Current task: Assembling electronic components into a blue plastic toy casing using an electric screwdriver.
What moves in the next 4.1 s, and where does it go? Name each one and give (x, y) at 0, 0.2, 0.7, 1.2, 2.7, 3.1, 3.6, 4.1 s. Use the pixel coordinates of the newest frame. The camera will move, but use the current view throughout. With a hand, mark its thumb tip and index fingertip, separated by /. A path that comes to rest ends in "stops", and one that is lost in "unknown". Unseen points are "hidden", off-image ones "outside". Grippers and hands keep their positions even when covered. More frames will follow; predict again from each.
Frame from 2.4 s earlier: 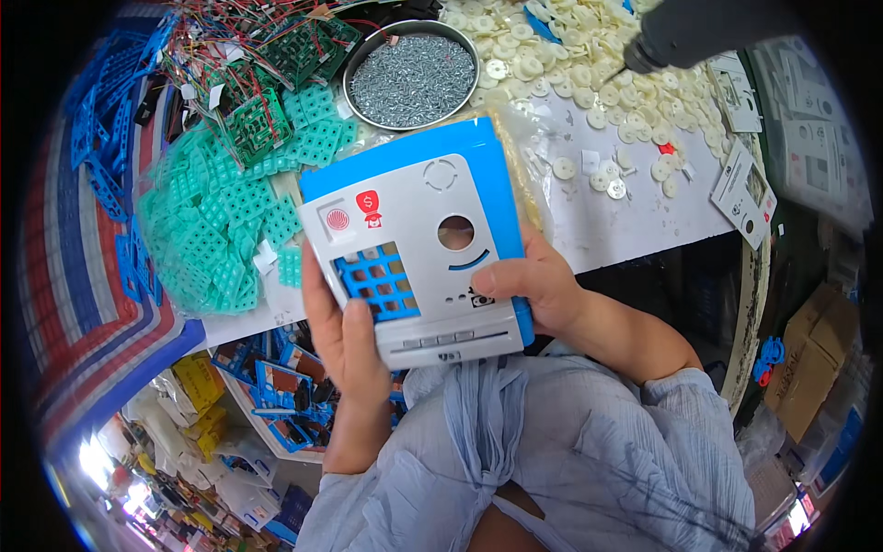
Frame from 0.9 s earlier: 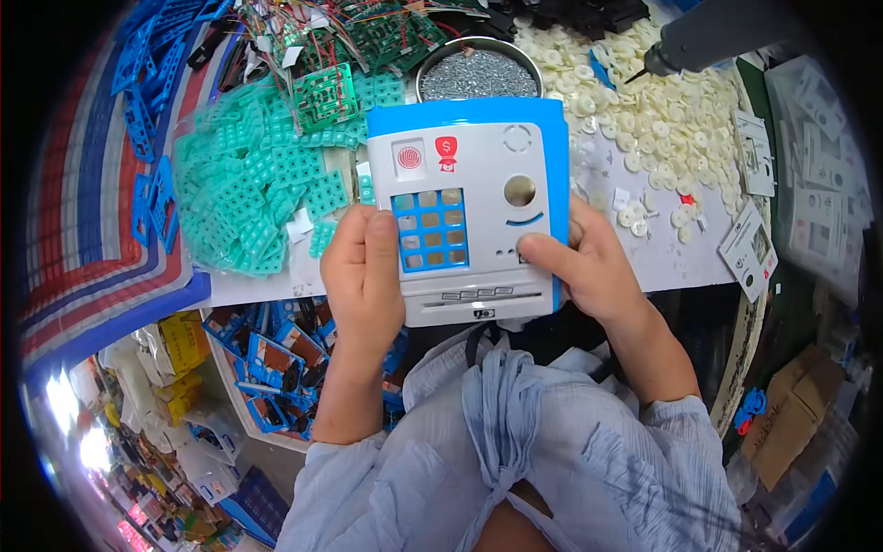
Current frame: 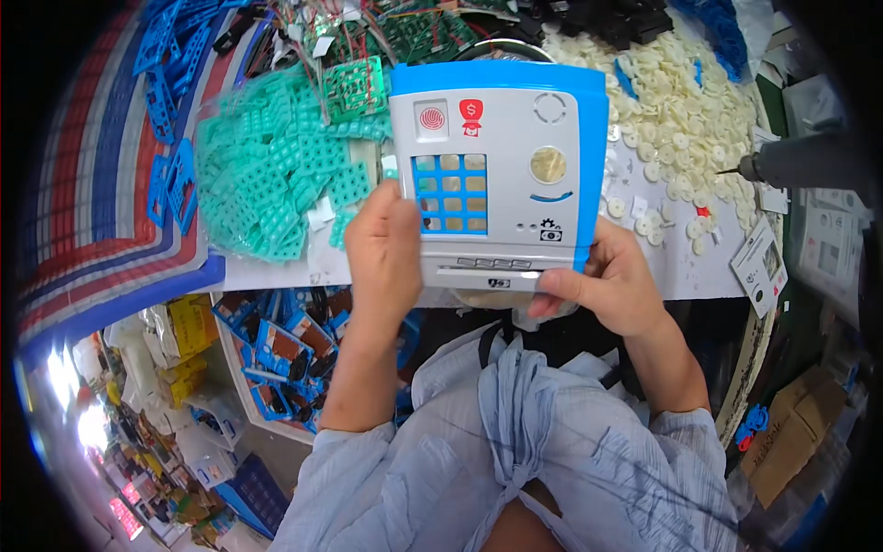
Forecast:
blue toy casing with white faceplate: (497, 179) (479, 228) (495, 244) (522, 263) (513, 213) (514, 214) (512, 203) (512, 203)
left hand: (381, 182)/(417, 199) (365, 176)/(411, 170) (366, 189)/(420, 180) (313, 144)/(452, 150) (506, 266)/(533, 232) (506, 266)/(535, 237) (491, 198)/(495, 191) (530, 219)/(524, 212)
right hand: (543, 278)/(526, 233) (546, 272)/(538, 210) (565, 236)/(558, 180) (613, 306)/(642, 301) (565, 269)/(564, 195) (622, 177)/(621, 152) (598, 132)/(595, 120) (557, 199)/(565, 198)

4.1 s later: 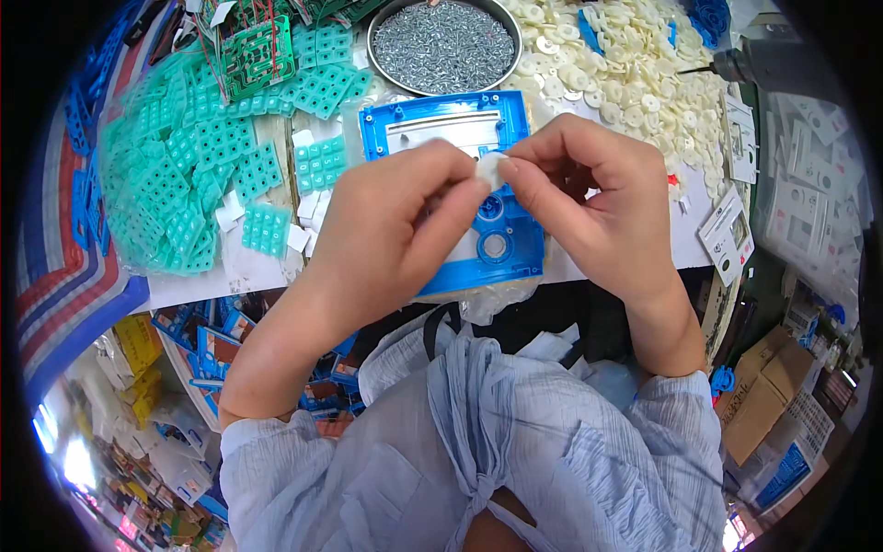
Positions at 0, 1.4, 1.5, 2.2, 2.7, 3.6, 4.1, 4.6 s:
dark gray electric screwdriver: (789, 69) (789, 69) (809, 121) (763, 183) (737, 313) (687, 288) (810, 179) (799, 70)
small white plastic disc: (493, 170) (492, 209) stops
left hand: (476, 201)/(467, 191) (456, 203)/(477, 177) (456, 129)/(469, 98) (489, 252)/(500, 239) (497, 280)/(505, 268) (483, 259)/(479, 238) (249, 111)/(221, 93) (287, 231)/(278, 225)

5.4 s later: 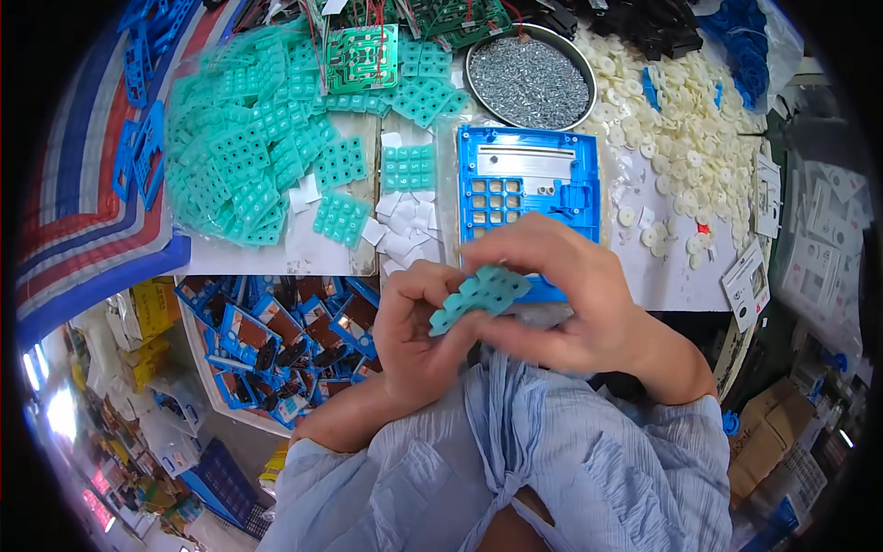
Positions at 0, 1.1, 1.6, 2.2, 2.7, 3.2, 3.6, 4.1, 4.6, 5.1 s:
green rubber keypad: (479, 298) (491, 216) (484, 211) (495, 210) stops
green and brown circuit board with wires: (360, 59) (360, 59) (360, 59) (342, 50) (253, 100) (348, 194) (341, 189) (287, 189) (293, 200) (349, 225)
left hand: (480, 315)/(451, 294) (457, 284)/(467, 251) (439, 290)/(473, 246) (353, 75)/(317, 70) (240, 154)/(266, 143) (330, 243)/(334, 174) (312, 215)/(348, 172) (287, 225)/(298, 176) (292, 230)/(298, 179) (340, 254)/(352, 200)
right hand: (497, 299)/(476, 259) (512, 307)/(501, 207) (515, 329)/(497, 220) (530, 324)/(517, 228) (507, 231)/(497, 161) (380, 200)/(395, 191) (395, 148)/(392, 171) (417, 135)/(390, 187) (409, 198)/(372, 172) (481, 189)/(449, 192)

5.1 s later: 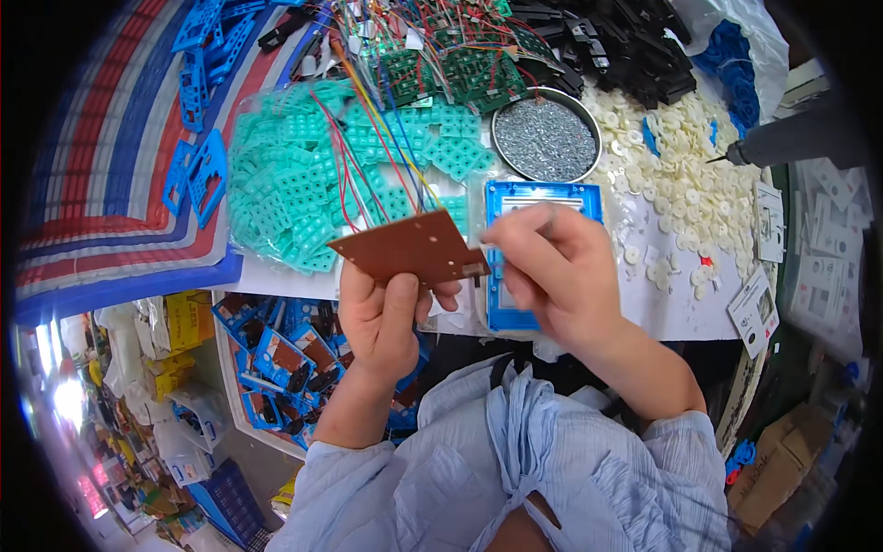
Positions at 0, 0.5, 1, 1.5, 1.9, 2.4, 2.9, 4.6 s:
dark gray electric screwdriver: (803, 138) (803, 138) (803, 138) (803, 138) (803, 138) (803, 138) (803, 138) (717, 298)
green and brown circuit board with wires: (410, 250) (567, 380) (530, 252) stops
left hand: (396, 275)/(406, 235) (529, 396)/(532, 373) (505, 354)/(512, 301) (481, 321)/(481, 296) (489, 327)/(502, 279) (492, 309)/(510, 277) (563, 140)/(556, 132) (543, 319)/(539, 304)
right hand: (504, 230)/(481, 233) (648, 415)/(668, 312) (546, 247)/(543, 226) (542, 242)/(549, 221) (545, 245)/(548, 171) (519, 347)/(525, 260) (513, 347)/(521, 265) (699, 361)/(703, 297)

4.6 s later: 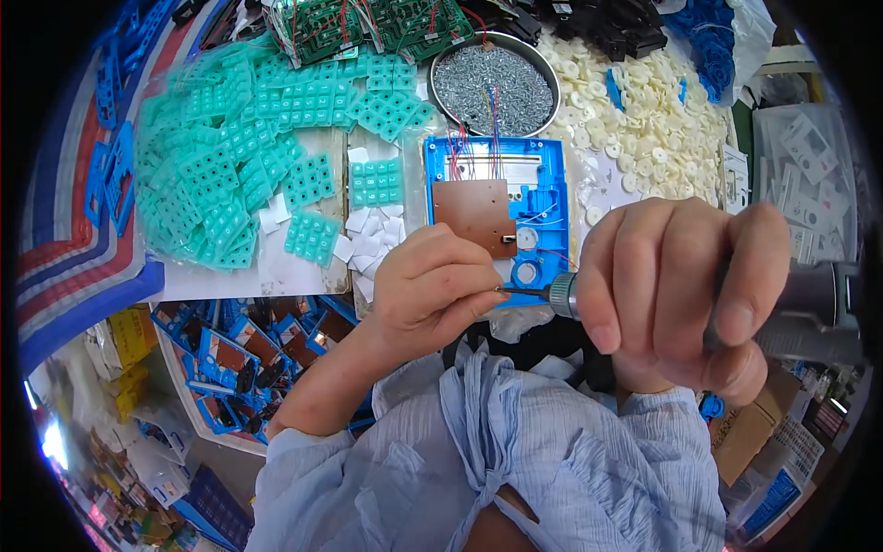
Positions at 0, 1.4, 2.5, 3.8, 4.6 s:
dark gray electric screwdriver: (745, 306) (743, 256) (711, 210) (691, 262) (664, 288)
left hand: (500, 299)/(496, 284) (481, 259)/(484, 250) (498, 81)/(487, 74) (455, 259)/(451, 251) (454, 278)/(458, 243)
right hand: (735, 400)/(742, 315) (671, 337)/(639, 221) (602, 221)/(580, 155) (540, 332)/(525, 218) (458, 305)/(487, 275)

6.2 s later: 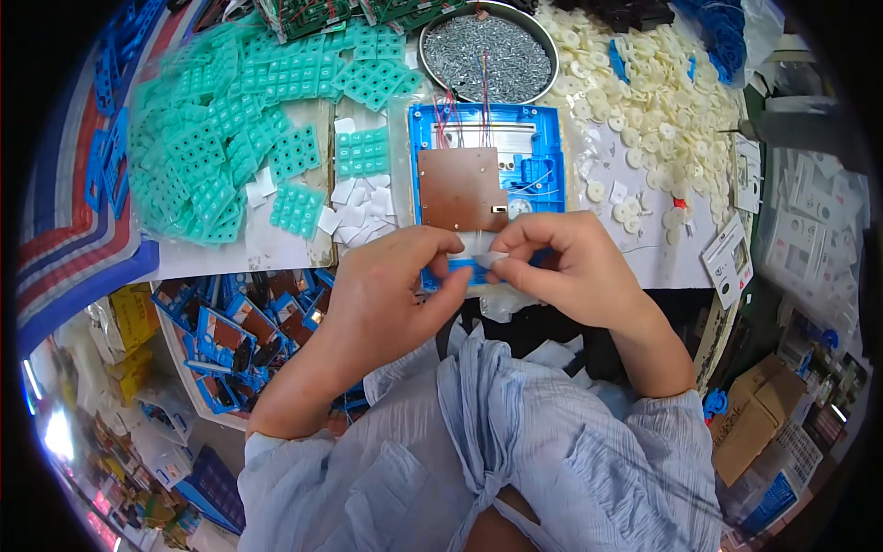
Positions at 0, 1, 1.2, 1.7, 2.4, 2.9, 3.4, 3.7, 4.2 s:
left hand: (457, 268)/(453, 253) (454, 260)/(451, 267) (451, 264)/(447, 259) (447, 267)/(448, 271) (467, 270)/(470, 255) (469, 267)/(471, 248) (465, 266)/(471, 255) (469, 274)/(464, 264) (473, 273)/(459, 263)
right hand: (500, 267)/(501, 263) (489, 276)/(489, 262) (485, 279)/(482, 264) (486, 282)/(485, 266) (483, 274)/(484, 255) (485, 268)/(484, 251) (493, 266)/(491, 254) stops

